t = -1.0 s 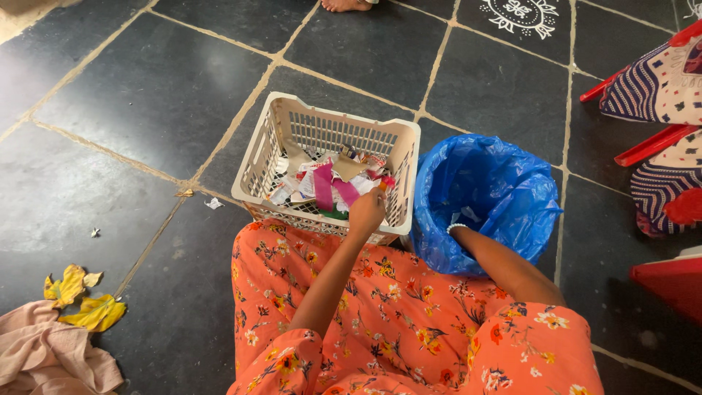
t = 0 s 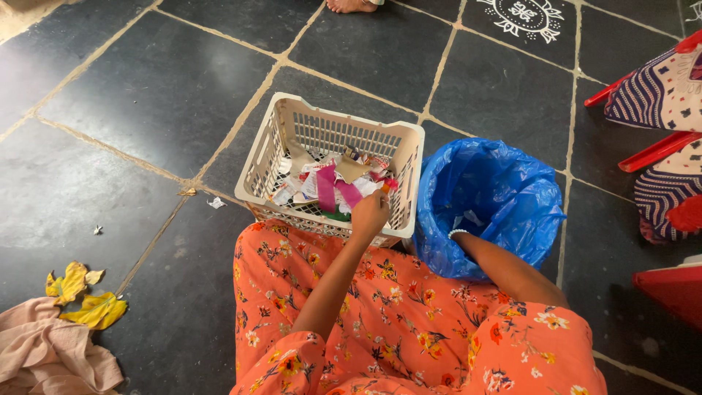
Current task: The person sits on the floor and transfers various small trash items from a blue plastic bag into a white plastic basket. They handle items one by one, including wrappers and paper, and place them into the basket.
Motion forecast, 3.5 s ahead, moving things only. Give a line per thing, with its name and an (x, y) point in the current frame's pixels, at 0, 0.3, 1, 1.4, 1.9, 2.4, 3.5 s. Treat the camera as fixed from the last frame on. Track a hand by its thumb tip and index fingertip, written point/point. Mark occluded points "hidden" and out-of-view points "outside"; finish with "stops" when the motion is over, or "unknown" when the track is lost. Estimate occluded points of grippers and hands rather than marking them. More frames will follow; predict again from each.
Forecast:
small blue and white carton: hidden hidden hidden hidden hidden (482, 181) (356, 161)
right hand: (436, 237)/(435, 222) (438, 236)/(437, 224) (436, 239)/(436, 231) (433, 232)/(434, 228) (455, 222)/(456, 221) (489, 183)/(493, 180) (419, 165)/(419, 155)

